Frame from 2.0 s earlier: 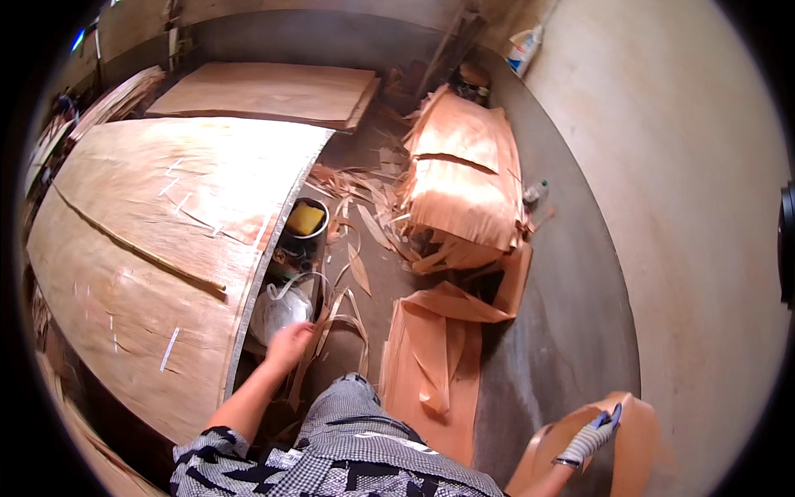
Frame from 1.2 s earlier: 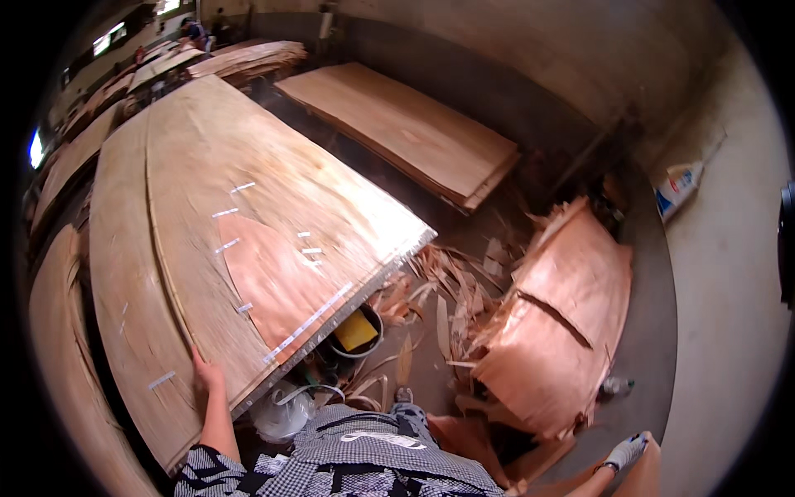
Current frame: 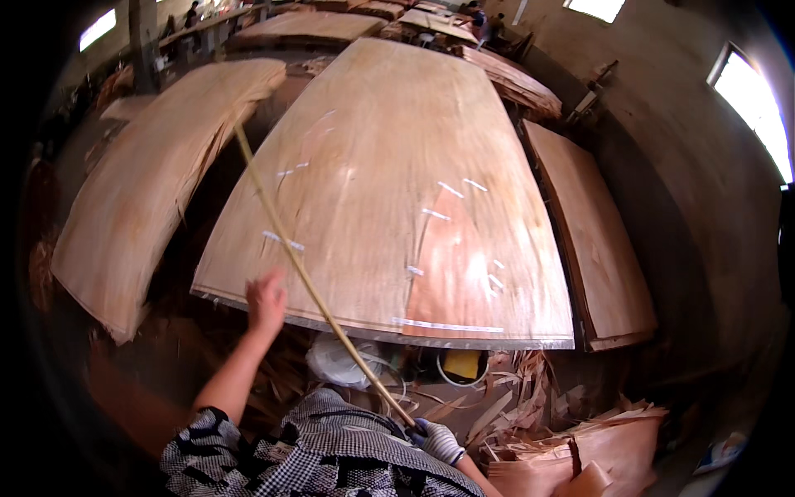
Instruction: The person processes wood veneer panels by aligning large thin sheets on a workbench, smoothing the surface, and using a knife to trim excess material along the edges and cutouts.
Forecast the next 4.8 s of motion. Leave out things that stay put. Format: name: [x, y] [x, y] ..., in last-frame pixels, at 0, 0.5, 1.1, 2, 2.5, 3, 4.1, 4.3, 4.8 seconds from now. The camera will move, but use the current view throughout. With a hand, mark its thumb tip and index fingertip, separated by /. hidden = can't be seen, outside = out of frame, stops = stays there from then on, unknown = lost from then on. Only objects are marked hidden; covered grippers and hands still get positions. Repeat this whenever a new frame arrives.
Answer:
bamboo stick: [304, 276] [179, 307] [301, 341] [529, 315] hidden hidden hidden hidden hidden
taped, patched veneer sheet: [385, 199] [350, 211] [344, 178] [474, 199] [563, 224] [600, 242] [623, 253] [623, 255] [613, 263]
small dark knife: hidden hidden hidden [503, 383] [603, 366] [657, 331] [675, 307] hidden hidden
left hand: [280, 292]/[281, 275] [219, 282]/[219, 287] [192, 233]/[207, 223] [333, 302]/[337, 306] [486, 312]/[486, 311] [571, 329]/[566, 329] [581, 336]/[576, 339] [594, 325]/[588, 326] [598, 325]/[593, 323]
right hand: [409, 434]/[409, 423] [373, 463]/[376, 448] [378, 449]/[377, 442] [507, 341]/[497, 349] [606, 334]/[602, 336] [651, 328]/[650, 330] [670, 308]/[669, 308] [663, 308]/[662, 307] [643, 324]/[643, 323]

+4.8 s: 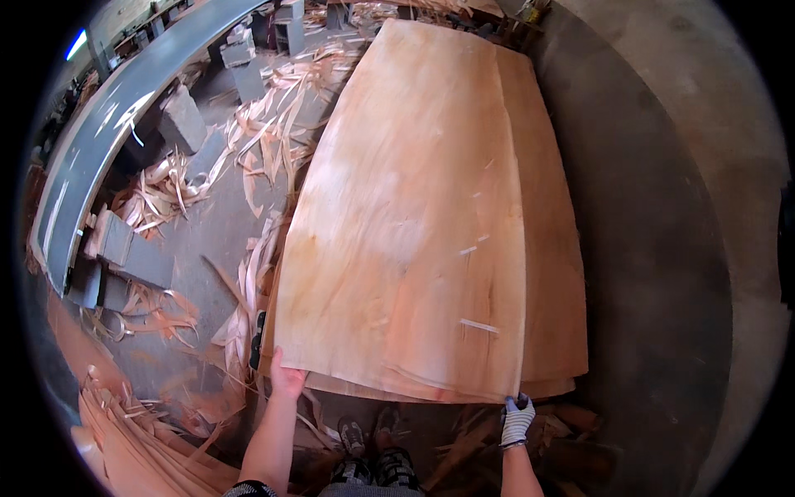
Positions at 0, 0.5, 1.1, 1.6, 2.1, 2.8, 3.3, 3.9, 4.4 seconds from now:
bamboo stick: hidden hidden hidden hidden hidden [468, 402] [515, 395] [568, 310] [589, 257]
taped, patched veneer sheet: [410, 217] [403, 214] [381, 273] [389, 296] [396, 313] [430, 261] [451, 244] [458, 265] [485, 222]
left hand: [279, 349]/[287, 342] [272, 345]/[273, 337] [279, 358]/[287, 356] [276, 358]/[278, 362] [276, 354]/[278, 361] [361, 396]/[369, 377] [351, 391]/[354, 373] [348, 386]/[341, 376] [370, 370]/[367, 357]
right hand: [508, 398]/[512, 394] [506, 382]/[511, 377] [516, 384]/[522, 376] [517, 383]/[524, 376] [519, 385]/[522, 380] [452, 443]/[459, 439] [505, 402]/[505, 405] [560, 395]/[561, 400] [588, 390]/[587, 399]

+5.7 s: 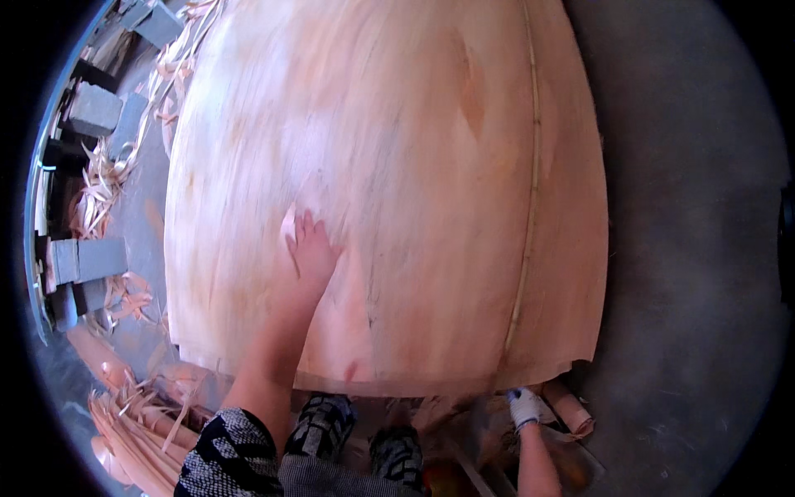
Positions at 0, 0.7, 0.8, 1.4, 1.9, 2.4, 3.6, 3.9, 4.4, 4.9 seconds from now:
bamboo stick: [535, 174] [535, 174] [535, 174] [535, 174] [532, 200] [584, 159] hidden hidden hidden hidden
small dark knife: hidden [499, 154] [500, 136] hidden hidden hidden hidden [97, 429] hidden [43, 310]
left hand: [338, 248]/[318, 225] [226, 431]/[220, 425] [218, 447]/[209, 435] [345, 219]/[338, 193] [319, 199]/[309, 197] [266, 403]/[262, 395] [138, 467]/[141, 454] [109, 448]/[120, 447] [78, 420]/[84, 421] unknown
right hand: [510, 393]/[517, 392] [493, 164]/[499, 150] [495, 148]/[494, 133] [473, 443]/[474, 431] [477, 402]/[480, 394] [513, 446]/[522, 440] [133, 477]/[136, 473] [73, 401]/[72, 393] unknown

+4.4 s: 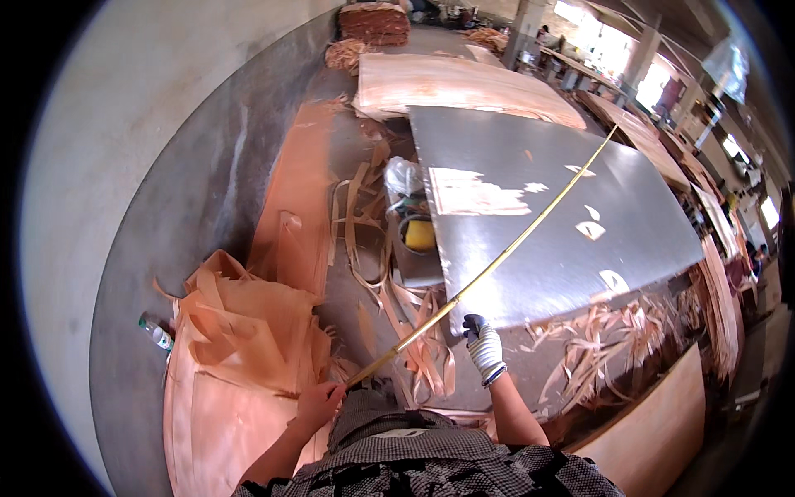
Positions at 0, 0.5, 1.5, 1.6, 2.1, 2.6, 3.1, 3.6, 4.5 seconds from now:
bamboo stick: [509, 251] [444, 125] [380, 80] [382, 76] [393, 69] [404, 74] [405, 79] [387, 87] [434, 88]
yellowish veneer sheet with hole: [460, 87] [460, 87] [460, 87] [460, 87] [460, 87] [460, 87] [460, 87] [393, 101] [404, 86]
small dark knife: [470, 328] [429, 224] [390, 132] hidden hidden hidden hidden hidden hidden
jagged pale veneer scrap: [472, 195] [472, 195] [381, 134] [372, 141] [374, 129] [374, 129] hidden hidden hidden
left hand: [342, 386]/[340, 394] [320, 213]/[319, 223] [307, 99]/[303, 104] [314, 90]/[311, 95] [320, 82]/[317, 84] [310, 87]/[306, 89] [348, 79]/[347, 81] [344, 82]/[347, 83] [364, 73]/[364, 75]
right hand: [470, 332]/[467, 320] [479, 266]/[487, 253] [389, 135]/[395, 135] [385, 139]/[391, 141] [370, 103]/[374, 106] [357, 104]/[361, 107] [354, 105]/[358, 108] [352, 127]/[353, 131] [339, 91]/[341, 92]

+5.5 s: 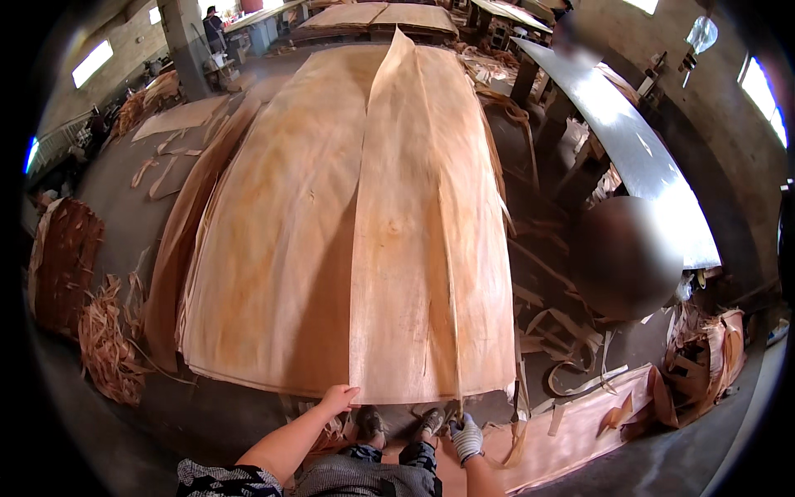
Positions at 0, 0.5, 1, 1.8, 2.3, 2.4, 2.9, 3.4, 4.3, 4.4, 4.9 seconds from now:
bamboo stick: [457, 400] [383, 421] [401, 437] hidden hidden hidden hidden hidden hidden hidden [696, 272]
yellowish veneer sheet with hole: [385, 230] [343, 239] [317, 252] [411, 241] [558, 235] [577, 225] [652, 210] [678, 214] [688, 207] [683, 202] [683, 198]
left hand: [356, 390]/[358, 396] [313, 449]/[310, 452] [324, 447]/[323, 449] [332, 410]/[343, 412] [475, 380]/[476, 382] [491, 371]/[493, 374] [587, 327]/[589, 332] [642, 300]/[642, 304] [656, 275]/[656, 279] [654, 270]/[653, 274] [648, 280]/[645, 283]
right hand: [453, 423]/[463, 418] [377, 440]/[384, 438] [376, 404]/[381, 398] [544, 409]/[546, 410] [650, 376]/[650, 377] [659, 366]/[660, 366] [708, 323]/[707, 323] [706, 296]/[705, 298] [712, 259]/[711, 261] stops

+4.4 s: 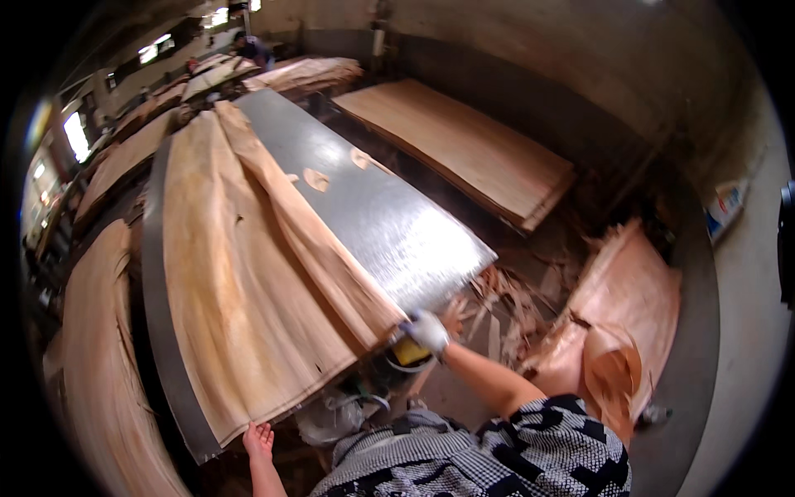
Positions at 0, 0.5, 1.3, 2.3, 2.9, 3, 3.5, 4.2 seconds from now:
bamboo stick: hidden [424, 312] [465, 293] [468, 283] [500, 282] [517, 281] [390, 214] [319, 223]
yellowish veneer sheet with hole: [255, 273] [266, 253] [250, 263] [273, 236] [299, 232] [303, 231] [317, 237] [300, 250]
left hand: [251, 421]/[260, 422] [259, 431]/[266, 431] [249, 432]/[257, 428] [254, 419]/[255, 418] [274, 423]/[281, 423] [271, 423]/[279, 422] [303, 395]/[313, 396] [249, 424]/[256, 421]
right hand: [405, 326]/[411, 324] [427, 308]/[431, 310] [469, 305]/[474, 303] [475, 297]/[479, 293] [511, 299]/[518, 298] [530, 301]/[537, 300] [489, 324]/[492, 329] [406, 323]/[407, 323]

